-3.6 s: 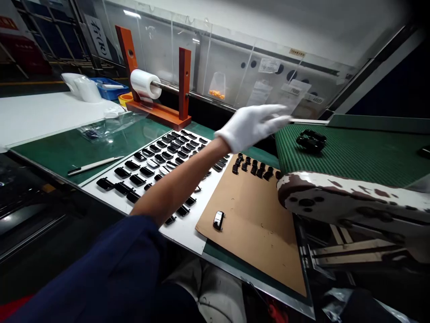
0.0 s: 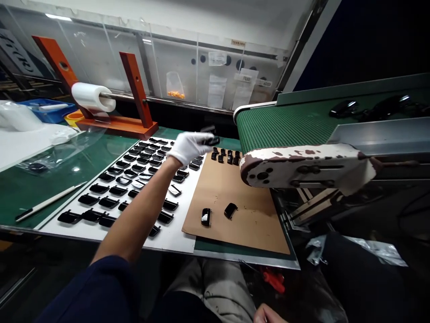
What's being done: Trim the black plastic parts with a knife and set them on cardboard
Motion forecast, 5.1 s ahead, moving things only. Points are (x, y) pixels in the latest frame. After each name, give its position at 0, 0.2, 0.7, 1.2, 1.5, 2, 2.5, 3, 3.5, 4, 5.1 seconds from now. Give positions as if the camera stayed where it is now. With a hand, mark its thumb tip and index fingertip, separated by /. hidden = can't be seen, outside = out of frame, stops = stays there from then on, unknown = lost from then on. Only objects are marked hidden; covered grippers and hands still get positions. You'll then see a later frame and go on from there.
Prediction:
trimming knife with pale handle: hidden hidden hidden (257, 296) (252, 289) (242, 303) hidden hidden hidden hidden hidden
glossy black plastic part: (206, 216) (206, 216) (206, 216) (211, 222) (221, 268) (223, 281) (231, 294) (236, 309) (237, 309) (237, 303) (236, 303)
glossy black plastic part: (211, 141) (239, 186) (248, 214) stops
glossy black plastic part: (208, 130) (238, 174) (252, 201) stops
left hand: (216, 148)/(217, 136) (237, 192)/(243, 186) unknown

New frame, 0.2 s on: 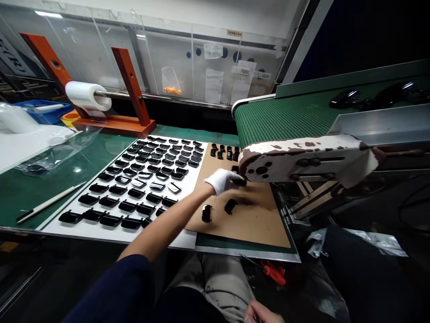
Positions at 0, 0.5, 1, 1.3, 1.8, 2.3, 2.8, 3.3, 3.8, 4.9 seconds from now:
trimming knife with pale handle: hidden hidden (258, 290) (252, 284) (242, 298) hidden hidden hidden hidden hidden
glossy black plastic part: (207, 213) (207, 213) (210, 218) (221, 264) (223, 277) (231, 289) (237, 304) (237, 304) (237, 298) (237, 297)
glossy black plastic part: (239, 182) (248, 210) stops
glossy black plastic part: (236, 170) (251, 196) stops

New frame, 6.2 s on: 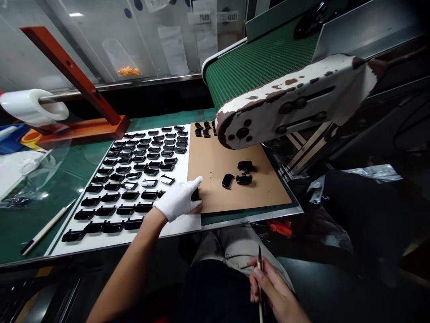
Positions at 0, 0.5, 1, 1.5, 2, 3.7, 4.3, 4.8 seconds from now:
trimming knife with pale handle: (260, 280) (284, 263) (306, 247) (296, 208) (295, 198) hidden hidden (297, 241)
glossy black plastic part: (244, 179) (244, 179) (253, 180) (263, 177) (267, 193) hidden hidden (239, 261)
glossy black plastic part: (245, 166) (245, 166) (247, 167) (253, 171) (260, 186) hidden hidden (287, 249)
left hand: (200, 201)/(202, 180) (246, 188)/(246, 167) (252, 185)/(256, 177) (269, 183)/(264, 175) (271, 199)/(272, 191) (256, 254)/(263, 219) unknown

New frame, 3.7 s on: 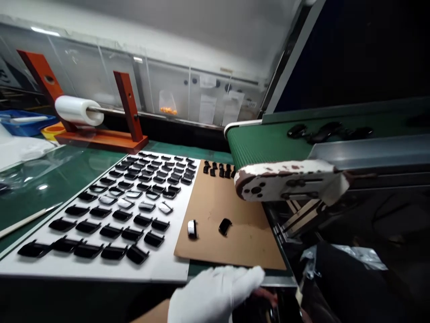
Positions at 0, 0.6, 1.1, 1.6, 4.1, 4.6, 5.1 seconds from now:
trimming knife with pale handle: hidden hidden (302, 314) outside hidden hidden (305, 312)
glossy black plastic part: hidden hidden outside (253, 308) hidden hidden (222, 294)
glossy black plastic part: hidden hidden outside outside (255, 240) stops

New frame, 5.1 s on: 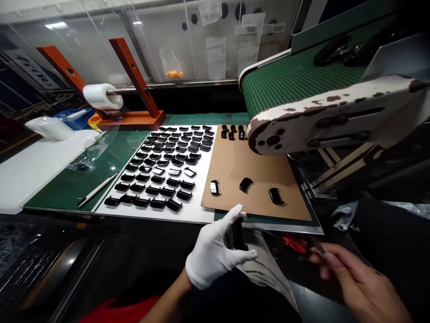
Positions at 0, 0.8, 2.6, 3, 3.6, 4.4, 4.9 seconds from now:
trimming knife with pale handle: (321, 252) hidden (255, 234) (267, 250) (283, 268) (284, 261) hidden
glossy black plastic part: (237, 233) (232, 255) (233, 242) (221, 216) (223, 201) (225, 188) (225, 188)
left hand: (255, 255)/(240, 203) (252, 280)/(237, 216) (251, 262)/(230, 210) (235, 227)/(224, 191) (240, 196)/(247, 170) (283, 212)/(282, 180) (283, 207)/(283, 186)
right hand: (331, 260)/(314, 252) (228, 295)/(251, 250) (233, 276)/(251, 266) unknown

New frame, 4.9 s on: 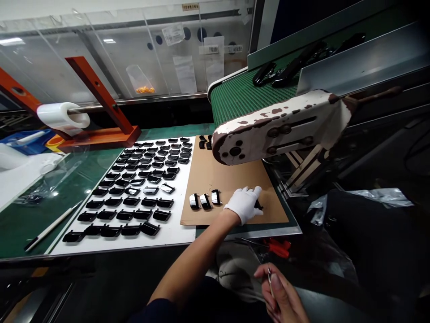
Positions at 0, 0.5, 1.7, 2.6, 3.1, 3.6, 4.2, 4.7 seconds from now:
trimming knife with pale handle: hidden hidden (244, 216) (243, 205) (224, 195) (229, 241) (230, 257) (353, 241)
glossy black plastic part: (216, 196) (216, 196) (216, 196) (216, 196) (214, 201) (214, 246) (216, 258) hidden
glossy black plastic part: (257, 204) (252, 233) hidden (203, 254) (197, 264) (203, 287) (204, 302) (200, 273)
left hand: (262, 213)/(260, 191) (262, 250)/(253, 206) (203, 233)/(207, 222) (212, 259)/(202, 229) (206, 267)/(195, 235) (210, 293)/(198, 255) (211, 307)/(201, 265) (218, 298)/(196, 235)

